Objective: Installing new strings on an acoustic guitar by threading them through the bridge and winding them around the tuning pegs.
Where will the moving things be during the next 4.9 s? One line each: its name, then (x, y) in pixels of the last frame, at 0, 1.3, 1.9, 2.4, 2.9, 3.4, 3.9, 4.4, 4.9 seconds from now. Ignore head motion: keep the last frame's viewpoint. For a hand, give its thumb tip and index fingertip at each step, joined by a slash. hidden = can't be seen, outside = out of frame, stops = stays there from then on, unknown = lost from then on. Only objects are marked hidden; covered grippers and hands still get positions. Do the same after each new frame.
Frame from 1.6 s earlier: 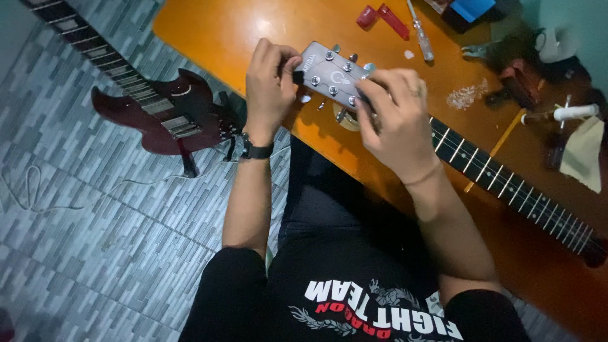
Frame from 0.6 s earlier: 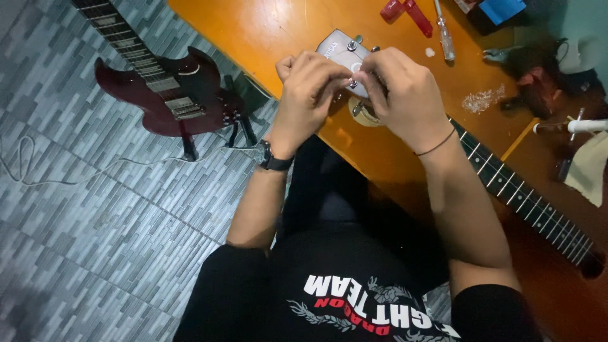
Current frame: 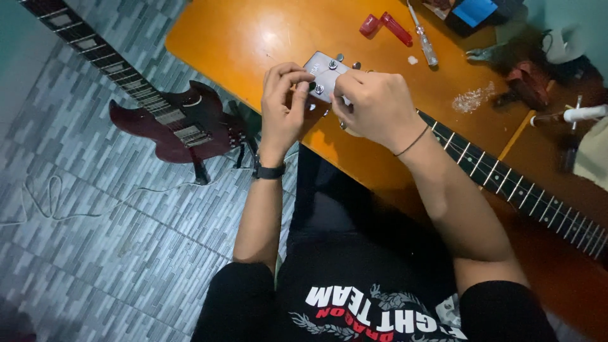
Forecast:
left hand: (306, 82)/(314, 81) (315, 88)/(316, 88) (317, 90)/(317, 84) (314, 90)/(317, 88) (314, 89)/(317, 88) (313, 90)/(317, 87) (315, 91)/(317, 84) (320, 91)/(322, 85) (313, 91)/(315, 89)
right hand: (333, 93)/(347, 96) (326, 102)/(335, 101) (327, 96)/(339, 101) (335, 99)/(337, 105) (334, 97)/(340, 103) (332, 97)/(339, 102) (329, 92)/(334, 99) (334, 89)/(335, 98) (330, 101)/(338, 103)

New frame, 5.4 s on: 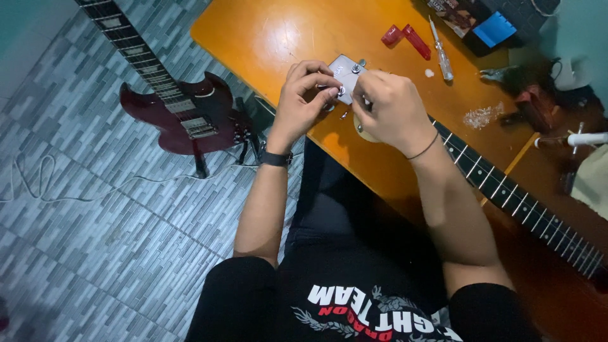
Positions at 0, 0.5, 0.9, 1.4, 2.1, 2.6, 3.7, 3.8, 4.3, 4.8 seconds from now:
thin metal guitar string: (346, 90) (344, 90) (344, 89) (342, 89) (333, 89) (335, 88) (363, 100) stops
left hand: (335, 90)/(338, 89) (336, 90)/(339, 89) (335, 90)/(339, 89) (336, 88)/(338, 88) (310, 66)/(315, 68) (315, 54)/(318, 62) (338, 85)/(336, 83) (337, 84)/(336, 83) (332, 79)/(331, 84) (331, 76)/(330, 85)
right hand: (355, 97)/(364, 98) (350, 100)/(358, 102) (353, 99)/(359, 102) (350, 96)/(356, 104) (348, 98)/(358, 93) (366, 106)/(355, 95) (407, 111)/(399, 108) (414, 119)/(404, 105) (425, 125)/(416, 114) (419, 132)/(413, 117)

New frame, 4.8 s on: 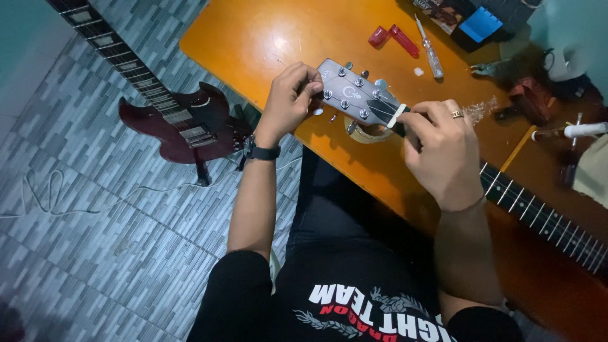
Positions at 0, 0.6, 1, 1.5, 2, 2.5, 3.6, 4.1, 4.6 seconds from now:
red plastic string winder: (394, 37) (394, 37) (394, 37) (394, 37) (398, 42) (326, 101) (287, 63) (297, 64) (294, 69)
thin metal guitar string: (350, 103) (324, 86) (321, 70) (336, 93) (331, 91) hidden (312, 72) (322, 71) (323, 71)
left hand: (318, 82)/(318, 91) (321, 73)/(319, 77) (321, 74)/(321, 56) (330, 83)/(325, 88) (316, 79)/(315, 84) (312, 67)/(312, 75) (329, 88)/(316, 83) (328, 85)/(322, 84) (316, 96)/(302, 69)
right hand: (409, 133)/(401, 118) (335, 94)/(338, 75) (330, 82)/(321, 68) (348, 45)/(344, 39) (391, 35)/(400, 29) (314, 103)/(324, 94) (328, 66)/(317, 69) (328, 56)/(319, 57) (331, 57)/(325, 57)

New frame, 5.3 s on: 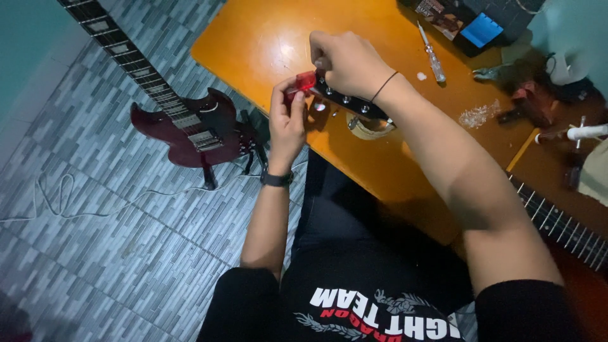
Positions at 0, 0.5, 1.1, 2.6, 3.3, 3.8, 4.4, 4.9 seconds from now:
red plastic string winder: (300, 85) (306, 113) (311, 116) (321, 103) (323, 105) (319, 104) (304, 91) (316, 95)
thin metal guitar string: (320, 72) (317, 70) (318, 72) (327, 61) (329, 63) (327, 61) (312, 64) (318, 68)
left hand: (300, 95)/(299, 80) (299, 111)/(301, 123) (303, 117)/(304, 122) (325, 125)/(322, 121) (328, 119)/(321, 122) (314, 116)/(305, 118) (291, 91)/(288, 92) (309, 103)/(308, 98)
right hand: (335, 68)/(320, 62) (335, 73)/(318, 65) (330, 69)/(319, 65) (330, 50)/(327, 50) (331, 51)/(330, 53) (333, 52)/(329, 52) (305, 59)/(308, 59) (317, 60)/(316, 68)

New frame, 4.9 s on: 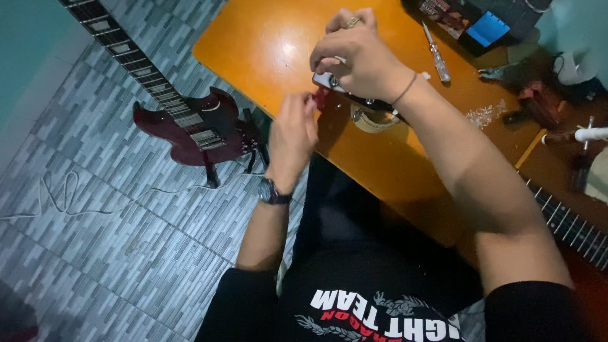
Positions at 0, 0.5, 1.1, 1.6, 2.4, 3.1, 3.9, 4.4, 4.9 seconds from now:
red plastic string winder: (319, 98) (324, 106) (328, 106) (306, 97) (311, 105) (317, 104) (319, 105) (324, 96) (319, 92)
thin metal guitar string: (321, 70) (344, 76) (322, 78) (338, 74) (336, 77) (338, 77) (338, 77) (339, 74) (340, 71)
left hand: (313, 105)/(311, 100) (325, 131)/(326, 122) (319, 139)/(328, 122) (295, 103)/(292, 100) (315, 108)/(311, 100) (306, 97)/(311, 111) (306, 98)/(307, 121) (307, 86)/(312, 107) (312, 87)/(301, 92)
right hand: (321, 62)/(320, 71) (357, 73)/(349, 79) (326, 58)/(320, 58) (351, 59)/(346, 61) (342, 57)/(342, 62) (345, 59)/(343, 61) (345, 61)/(343, 64) (346, 57)/(343, 61) (346, 54)/(344, 57)

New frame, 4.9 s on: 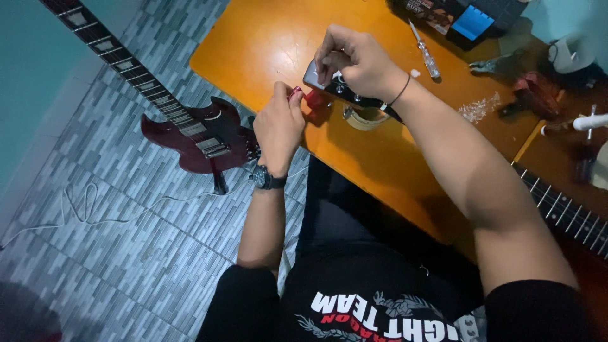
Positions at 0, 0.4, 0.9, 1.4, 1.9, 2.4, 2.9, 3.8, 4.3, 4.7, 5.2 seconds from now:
left hand: (299, 92)/(290, 98) (320, 120)/(311, 118) (308, 118)/(303, 116) (297, 88)/(292, 93) (311, 112)/(313, 107) (317, 128)/(314, 127) (286, 124)/(294, 108) (294, 115)/(295, 106) (308, 106)/(308, 110) (303, 126)/(307, 122) (292, 115)/(295, 101)
right hand: (327, 59)/(324, 62) (329, 52)/(324, 58) (328, 54)/(327, 60) (326, 74)/(323, 80) (336, 61)/(330, 60) (335, 56)/(328, 57) (333, 57)/(329, 56) (330, 57)/(329, 57) (328, 60)/(324, 63) stops

